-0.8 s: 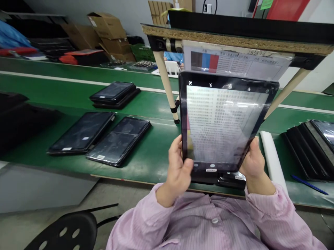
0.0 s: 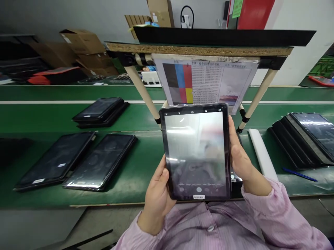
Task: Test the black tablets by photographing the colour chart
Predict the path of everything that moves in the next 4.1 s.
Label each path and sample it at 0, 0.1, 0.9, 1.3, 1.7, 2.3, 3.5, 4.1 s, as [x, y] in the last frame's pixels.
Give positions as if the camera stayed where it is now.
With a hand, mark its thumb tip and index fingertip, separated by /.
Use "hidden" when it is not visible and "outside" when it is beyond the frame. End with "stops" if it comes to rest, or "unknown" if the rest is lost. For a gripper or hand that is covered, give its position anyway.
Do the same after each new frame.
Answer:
black tablet: [197, 153] [194, 156] [187, 159] stops
black tablet: [235, 177] [235, 177] [230, 159] [230, 157] [232, 145] [195, 126] [187, 143] [229, 159]
left hand: [166, 166]/[163, 152] [166, 164]/[165, 152] [215, 173]/[217, 159] [214, 173]/[215, 159] [206, 173]/[194, 146] [197, 175]/[148, 151] [151, 165]/[152, 146] [206, 158]/[204, 147]
right hand: [232, 145]/[228, 115] [243, 142]/[242, 118] [255, 157]/[251, 153] [247, 154]/[241, 146] [249, 166]/[256, 139] [232, 138]/[210, 138] [236, 157]/[221, 130] [262, 137]/[250, 128]

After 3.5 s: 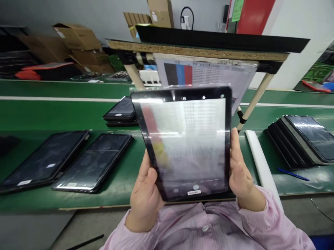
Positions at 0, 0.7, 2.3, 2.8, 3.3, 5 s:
black tablet: [187, 142] [228, 160] [227, 163] [227, 163] [227, 162] [198, 174]
left hand: [151, 164]/[152, 146] [205, 158]/[203, 147] [195, 168]/[199, 161] [170, 157]/[170, 150] [171, 157]/[171, 151] [177, 172]/[193, 177]
right hand: [235, 156]/[220, 130] [260, 137]/[248, 129] [250, 158]/[247, 150] [240, 155]/[236, 149] [236, 153]/[236, 145] unknown

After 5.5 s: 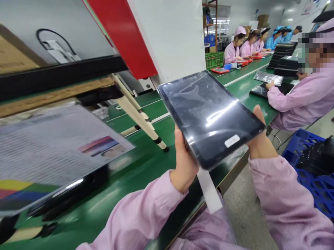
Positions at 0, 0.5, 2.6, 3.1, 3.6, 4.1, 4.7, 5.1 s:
black tablet: [210, 117] [221, 101] hidden hidden hidden hidden hidden hidden
black tablet: hidden hidden [107, 171] [108, 173] [119, 188] [134, 212] outside outside
white foam strip: [209, 189] [209, 189] [209, 189] [209, 189] [209, 189] [209, 189] [209, 189] [192, 168]
right hand: [257, 101]/[228, 114] [252, 90]/[243, 102] [186, 162]/[184, 162] unknown

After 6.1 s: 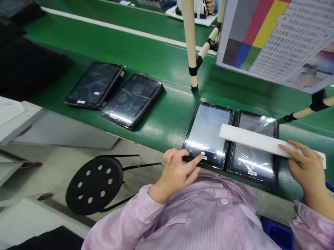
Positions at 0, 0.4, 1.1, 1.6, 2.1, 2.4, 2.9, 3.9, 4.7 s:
black tablet: [208, 135] [208, 135] [208, 135] [208, 135] [208, 135] [208, 135] [202, 134] [265, 103] [265, 100]
white foam strip: [269, 145] [268, 145] [263, 144] [278, 151] [326, 168] outside stops
left hand: [197, 165]/[203, 156] [214, 174]/[219, 163] [225, 178]/[236, 167] [210, 167]/[215, 159] [209, 167]/[214, 161] [194, 157]/[191, 134] [185, 134]/[181, 128] [214, 145]/[203, 106] [235, 158]/[194, 108]
right hand: [290, 155]/[279, 147] [289, 154]/[275, 146] [286, 157]/[269, 146] [296, 166]/[281, 152] [309, 189]/[316, 178] [279, 187]/[269, 178] [282, 187]/[272, 175] [305, 141]/[258, 129] [306, 141]/[261, 121]

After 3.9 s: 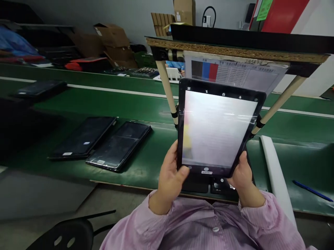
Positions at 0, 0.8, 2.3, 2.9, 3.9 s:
black tablet: [217, 130] [217, 128] [193, 157] stops
black tablet: [223, 184] [223, 184] [223, 184] [235, 160] [226, 130]
left hand: [187, 162]/[179, 139] [210, 172]/[173, 141] [171, 156]/[170, 151] [227, 182]/[219, 161] [211, 171]/[174, 141]
right hand: [243, 148]/[222, 146] [243, 148]/[222, 141] [255, 164]/[260, 158] [251, 165]/[251, 159] [259, 143]/[230, 134]

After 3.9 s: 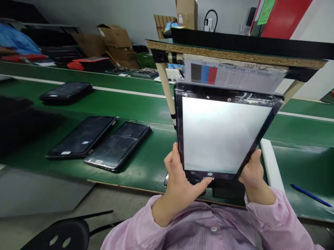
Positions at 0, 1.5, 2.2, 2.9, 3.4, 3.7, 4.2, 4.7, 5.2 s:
black tablet: [223, 133] [210, 140] [235, 163] [232, 165] [232, 165] [232, 165] [232, 165] [233, 167] [217, 163]
left hand: [208, 174]/[171, 143] [174, 160]/[175, 144] [209, 165]/[206, 157] [212, 175]/[213, 159] [184, 164]/[186, 158] [188, 168]/[191, 162] [194, 168]/[198, 161] [225, 172]/[219, 157] [206, 176]/[205, 157]
right hand: [257, 147]/[228, 137] [249, 150]/[225, 137] [272, 150]/[260, 135] [238, 165]/[230, 161] [244, 166]/[237, 159] [249, 170]/[241, 167] [256, 169]/[250, 161] [263, 162]/[252, 156] [252, 163]/[240, 153]

